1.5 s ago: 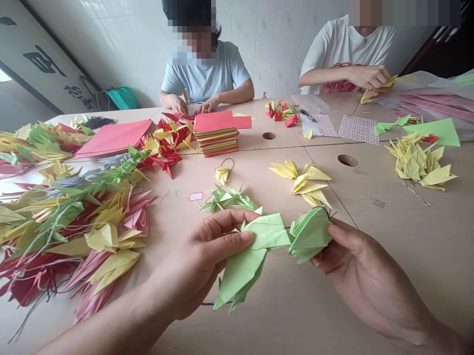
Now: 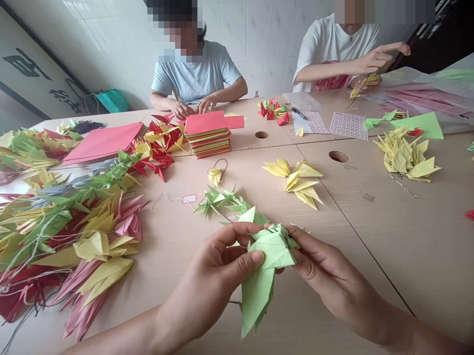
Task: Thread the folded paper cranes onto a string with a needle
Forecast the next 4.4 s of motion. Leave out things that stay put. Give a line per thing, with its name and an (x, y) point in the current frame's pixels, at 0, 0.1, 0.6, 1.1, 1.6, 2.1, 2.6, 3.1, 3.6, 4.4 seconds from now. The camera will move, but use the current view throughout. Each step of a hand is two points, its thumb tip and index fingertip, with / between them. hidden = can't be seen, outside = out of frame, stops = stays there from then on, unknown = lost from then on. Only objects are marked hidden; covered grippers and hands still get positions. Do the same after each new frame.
green folded cranes on black string: (267, 261) (267, 261) (274, 259) (281, 238) (283, 243) (274, 253) (276, 255) (273, 282) (269, 272) (272, 273)
left hand: (265, 249)/(265, 234) (265, 249)/(263, 235) (281, 274)/(267, 227) (265, 258)/(261, 232) (267, 268)/(263, 243) (271, 264)/(262, 249) (271, 273)/(257, 244) (266, 267)/(289, 242) (280, 304)/(299, 262) (271, 274)/(293, 258)
right hand: (284, 250)/(263, 248) (285, 248)/(264, 246) (286, 242)/(279, 251) (306, 225)/(302, 244) (302, 228)/(298, 233) (280, 250)/(265, 251) (279, 262)/(271, 254) (287, 294)/(282, 270) (290, 282)/(283, 279) (288, 276)/(287, 283)

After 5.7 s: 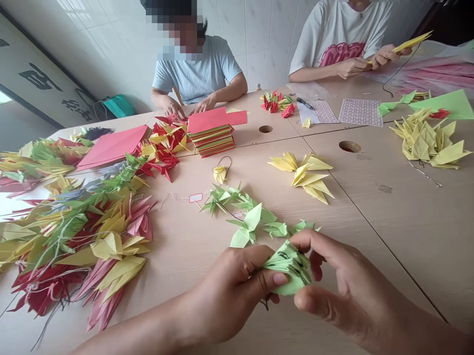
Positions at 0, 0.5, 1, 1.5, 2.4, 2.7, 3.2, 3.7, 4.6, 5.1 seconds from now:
green folded cranes on black string: (287, 268) (285, 272) (288, 250) (288, 250) (278, 278) (282, 280) (278, 273) (280, 269) (273, 331) (243, 311)
garland of small green cranes: (236, 201) (236, 201) (236, 201) (236, 201) (236, 201) (236, 201) (236, 201) (236, 201) (235, 206) (221, 201)
single green crane with open wings: (247, 226) (247, 226) (247, 226) (247, 226) (247, 226) (247, 226) (247, 226) (247, 226) (247, 226) (237, 222)
left hand: (297, 272)/(292, 295) (304, 276)/(284, 302) (290, 268)/(284, 272) (306, 303)/(292, 241) (270, 269)/(303, 284) (283, 282)/(309, 277) (281, 280)/(294, 275) (289, 272)/(294, 283) outside/(272, 348) (248, 323)/(243, 319)
right hand: (288, 290)/(289, 268) (282, 278)/(287, 283) (296, 241)/(299, 256) (296, 239)/(279, 247) (311, 252)/(298, 230) (307, 257)/(305, 259) (300, 263)/(302, 274) (292, 252)/(300, 270) (283, 243)/(274, 212) (248, 221)/(241, 199)

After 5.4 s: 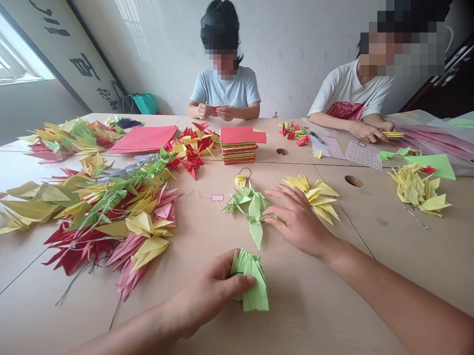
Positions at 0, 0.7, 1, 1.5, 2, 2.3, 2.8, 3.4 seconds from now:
green folded cranes on black string: (250, 279) (248, 277) (248, 275) (249, 273) (279, 247) (279, 244) (295, 253) (298, 251)
garland of small green cranes: (241, 201) (241, 201) (260, 204) (241, 196) stops
single green crane with open wings: (256, 218) (267, 176) stops
left hand: (260, 278)/(252, 280) (258, 275)/(255, 278) (261, 269)/(257, 273) (260, 271)/(253, 273) (293, 253)/(289, 242) (277, 247)/(279, 232) (251, 246)/(249, 230) (277, 264)/(283, 261)
right hand: (267, 216)/(264, 218) (274, 160)/(274, 156) (289, 227)/(289, 204) (259, 221)/(252, 202) (285, 247)/(276, 239) (300, 241)/(290, 236) (312, 231)/(305, 225) (317, 236)/(306, 221)

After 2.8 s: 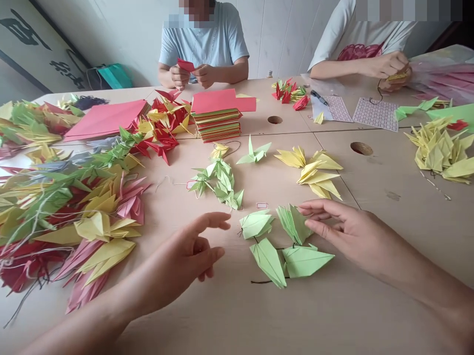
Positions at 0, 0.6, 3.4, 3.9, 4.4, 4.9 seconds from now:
green folded cranes on black string: (284, 245) (287, 244) (285, 225) (284, 225) (286, 225) (272, 226)
left hand: (226, 247)/(227, 224) (260, 264)/(267, 259) (248, 229)/(251, 216) (246, 231)/(250, 218) (243, 229)/(247, 221) (221, 239)/(220, 194)
right hand: (305, 219)/(297, 210) (310, 226)/(298, 207) (350, 216)/(353, 220) (327, 214)/(330, 226) (364, 211)/(363, 213) unknown

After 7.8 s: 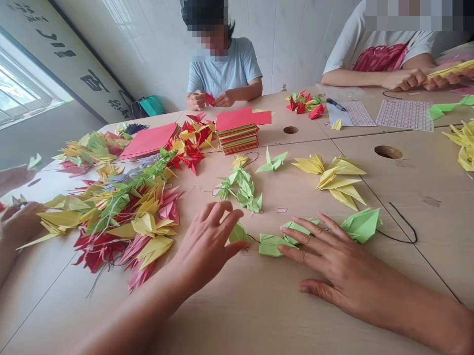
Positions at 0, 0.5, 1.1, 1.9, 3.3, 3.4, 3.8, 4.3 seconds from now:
left hand: (243, 237)/(242, 217) (239, 240)/(243, 214) (248, 252)/(251, 243) (244, 255)/(256, 237) (243, 252)/(263, 221) (245, 256)/(266, 225) (266, 268)/(282, 236) (263, 261)/(274, 233)
right hand: (298, 280)/(277, 248) (299, 271)/(278, 250) (311, 251)/(288, 257) (317, 253)/(289, 254) (319, 248)/(294, 252) (315, 250)/(292, 255) (302, 253)/(283, 259) (304, 241)/(294, 238)

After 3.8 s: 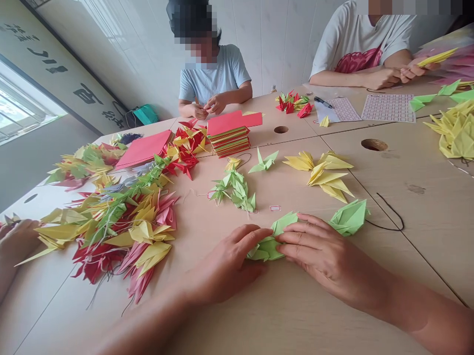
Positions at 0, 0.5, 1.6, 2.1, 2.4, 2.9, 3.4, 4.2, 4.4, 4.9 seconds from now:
green folded cranes on black string: (289, 230) (286, 234) (285, 238) (286, 242) (283, 238) (279, 232) (274, 241) (290, 238) (287, 239) (280, 241)
left hand: (261, 265)/(275, 233) (259, 259)/(268, 231) (255, 252)/(262, 233) (272, 267)/(270, 227) (256, 251)/(266, 227) (250, 244)/(257, 223) (254, 250)/(267, 231) (259, 249)/(265, 225) (259, 249)/(265, 225) (262, 252)/(267, 225)
right hand: (293, 248)/(276, 255) (296, 237)/(287, 235) (296, 245)/(288, 250) (294, 248)/(280, 238) (312, 237)/(299, 225) (317, 229)/(311, 229) (301, 242)/(288, 237) (337, 228)/(321, 222) (330, 234)/(315, 230) (313, 243)/(296, 229)

